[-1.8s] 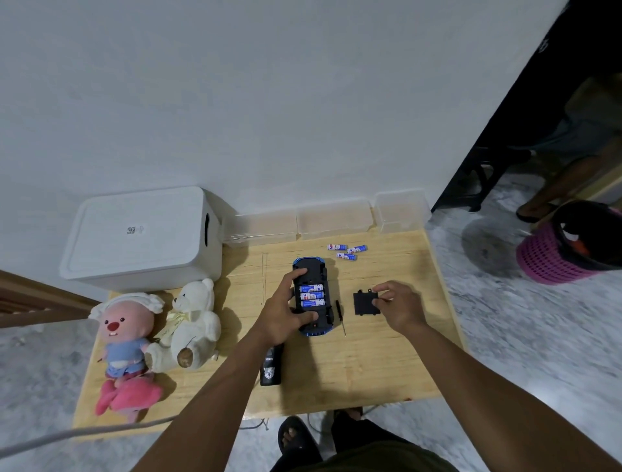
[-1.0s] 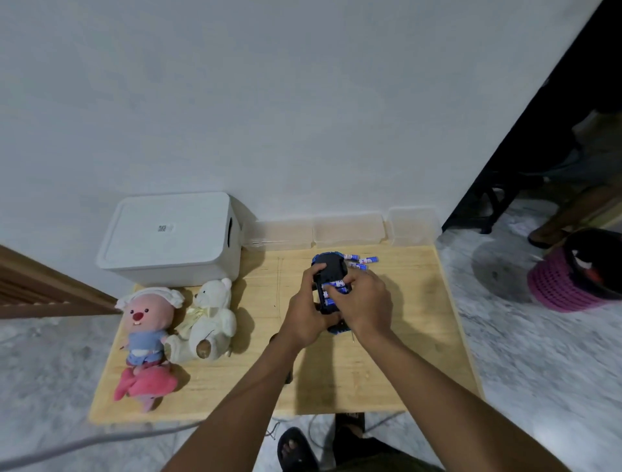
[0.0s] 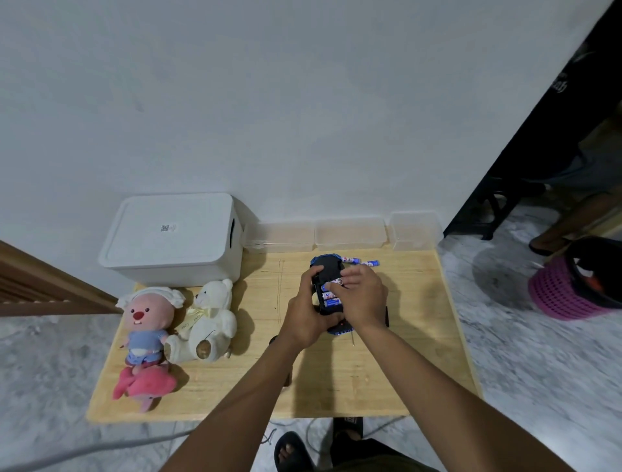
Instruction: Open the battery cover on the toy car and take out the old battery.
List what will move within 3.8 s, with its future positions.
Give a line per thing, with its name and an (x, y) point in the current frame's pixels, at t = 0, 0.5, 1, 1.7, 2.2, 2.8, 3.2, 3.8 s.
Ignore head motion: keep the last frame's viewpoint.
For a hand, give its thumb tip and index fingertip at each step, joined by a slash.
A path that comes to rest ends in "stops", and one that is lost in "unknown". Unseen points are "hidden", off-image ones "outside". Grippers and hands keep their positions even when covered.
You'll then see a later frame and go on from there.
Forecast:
blue and black toy car: (330, 293) (332, 293) (330, 292) (330, 298) (334, 301) (326, 302) (319, 291) (313, 285)
blue and white AA battery: (330, 295) (328, 295) (334, 294) (334, 298) (359, 289) hidden hidden hidden
left hand: (340, 317)/(322, 269) (340, 317)/(325, 268) (337, 319)/(324, 269) (336, 322)/(324, 271) (337, 326)/(326, 274) (337, 327)/(319, 276) (333, 317)/(313, 269) (327, 310)/(308, 263)
right hand: (326, 284)/(339, 277) (334, 288)/(343, 294) (326, 293)/(344, 289) (323, 297)/(323, 292) (362, 274)/(348, 281) (325, 309)/(345, 310) (320, 301)/(342, 300) (313, 296)/(333, 293)

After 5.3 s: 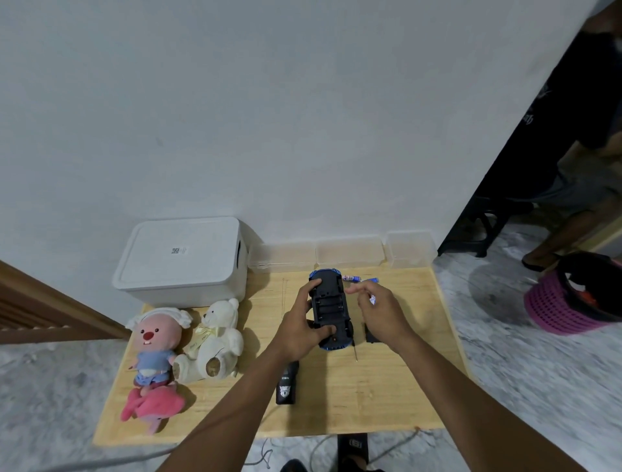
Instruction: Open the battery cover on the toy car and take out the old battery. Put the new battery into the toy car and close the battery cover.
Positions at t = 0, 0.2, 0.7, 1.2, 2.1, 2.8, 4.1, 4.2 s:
blue and black toy car: (330, 308) (332, 310) (331, 312) (328, 324) (323, 324) stops
blue and white AA battery: (372, 299) (363, 309) (357, 312) (350, 323) (435, 290) (442, 265) stops
left hand: (332, 329)/(322, 282) (332, 327)/(324, 283) (329, 322)/(323, 283) (324, 333)/(322, 297) (383, 278)/(381, 255) (407, 266)/(403, 243) (412, 249)/(404, 244) (411, 246)/(406, 246)
right hand: (360, 291)/(348, 292) (340, 310)/(340, 282) (336, 311)/(328, 283) (335, 328)/(326, 299) (413, 289)/(419, 269) (424, 263)/(436, 237) stops

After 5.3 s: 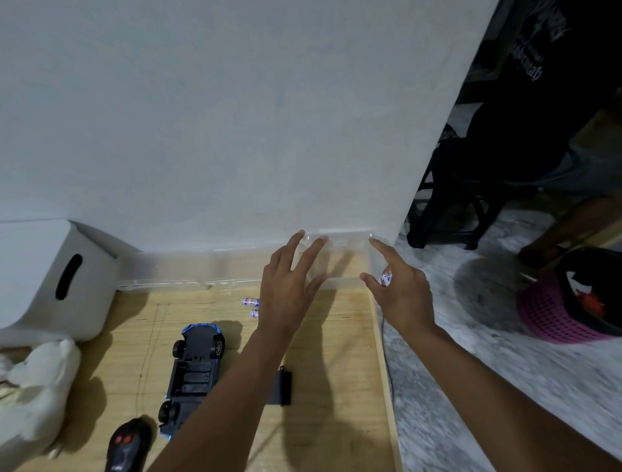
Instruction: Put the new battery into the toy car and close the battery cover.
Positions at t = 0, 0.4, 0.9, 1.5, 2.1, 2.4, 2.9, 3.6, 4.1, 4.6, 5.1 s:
blue and white AA battery: (386, 278) (367, 260) (344, 262) (357, 261) (334, 255) (333, 261) (329, 277) (329, 277) (329, 277) hidden hidden
left hand: (326, 272)/(318, 239) (325, 278)/(319, 237) (325, 274)/(318, 238) (325, 280)/(318, 233) (327, 277)/(316, 229) (326, 277)/(316, 228) (326, 278)/(316, 227) (324, 277)/(315, 226) (329, 275)/(317, 226) (317, 276)/(321, 268) (325, 285)/(320, 273)
right hand: (363, 273)/(370, 242) (351, 263)/(350, 270) (327, 269)/(332, 266) (350, 265)/(346, 259) (328, 256)/(326, 257) (323, 270)/(322, 266) (347, 263)/(335, 251) (343, 259)/(334, 251) (356, 251)/(351, 223) (358, 277)/(348, 266) (348, 286)/(349, 272)

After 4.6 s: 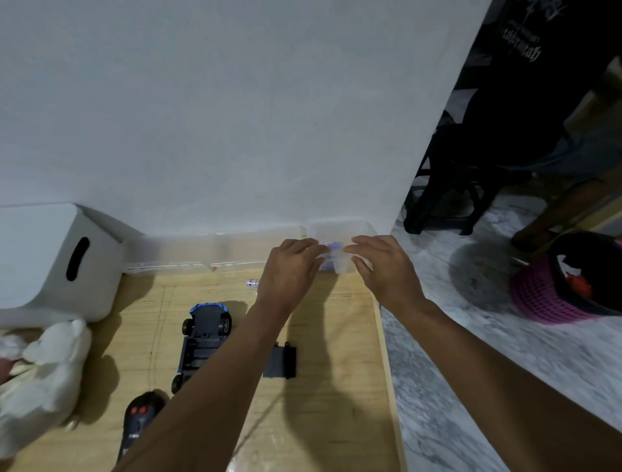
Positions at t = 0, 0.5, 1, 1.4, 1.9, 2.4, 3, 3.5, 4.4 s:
blue and black toy car: (202, 348) (202, 348) (202, 348) (193, 361) (199, 356) (194, 349) (190, 334) (194, 335) (197, 337)
blue and white AA battery: (260, 294) (260, 294) (260, 294) (260, 294) (260, 294) (260, 294) (260, 294) (279, 297) hidden
left hand: (319, 257)/(323, 250) (327, 266)/(322, 255) (298, 275)/(299, 252) (194, 366)/(201, 309) (182, 388)/(199, 322) (183, 370)/(198, 314) (181, 349)/(192, 300) (185, 352)/(198, 301) (190, 354)/(200, 301)
right hand: (358, 258)/(349, 248) (349, 267)/(350, 253) (347, 258)/(339, 241) (258, 316)/(248, 301) (210, 367)/(212, 330) (255, 308)/(251, 291) (272, 288)/(274, 282) (275, 298)/(281, 283) (249, 289)/(263, 287)

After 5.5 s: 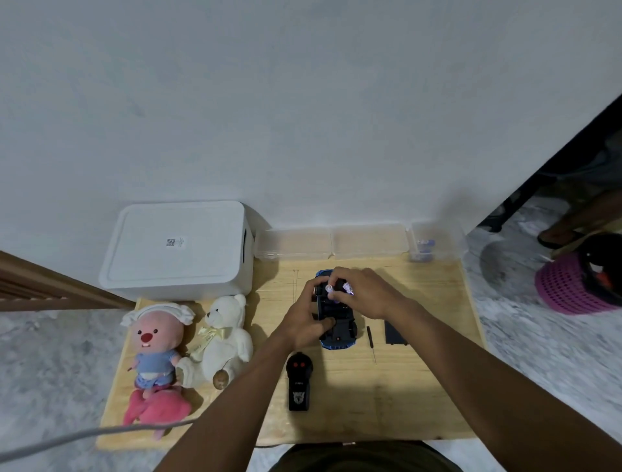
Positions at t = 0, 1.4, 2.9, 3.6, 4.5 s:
blue and white AA battery: (331, 289) (334, 292) hidden (345, 296) hidden
blue and white AA battery: (347, 288) (358, 289) (357, 282) (362, 282) (343, 300)
blue and white AA battery: (350, 291) hidden (362, 278) (365, 279) (355, 298)
right hand: (330, 292)/(333, 289) (339, 291)/(345, 286) (333, 292)/(348, 289) (336, 302)/(346, 292) (340, 302)/(332, 297)

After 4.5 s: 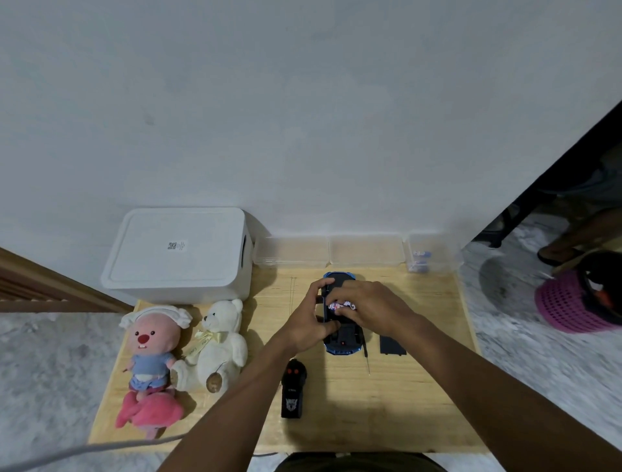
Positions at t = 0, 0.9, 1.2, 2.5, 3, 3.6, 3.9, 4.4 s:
blue and black toy car: (341, 314) (343, 315) (343, 313) (335, 307) (331, 303) (340, 308) (354, 311) (354, 328)
blue and white AA battery: (350, 306) (358, 305) (360, 303) (334, 316) (329, 313) (340, 319) (361, 332) (361, 332)
left hand: (335, 325)/(334, 283) (337, 325)/(335, 282) (338, 323)/(334, 280) (335, 328)/(325, 276) (333, 325)/(321, 274) (339, 331)/(332, 279) (352, 333)/(346, 281) (352, 349)/(345, 299)
right hand: (335, 309)/(327, 304) (338, 312)/(338, 308) (341, 310)/(336, 307) (338, 314)/(348, 308) (336, 307)/(343, 309) (348, 312)/(361, 303) (365, 311)/(373, 306) (394, 338)/(404, 328)

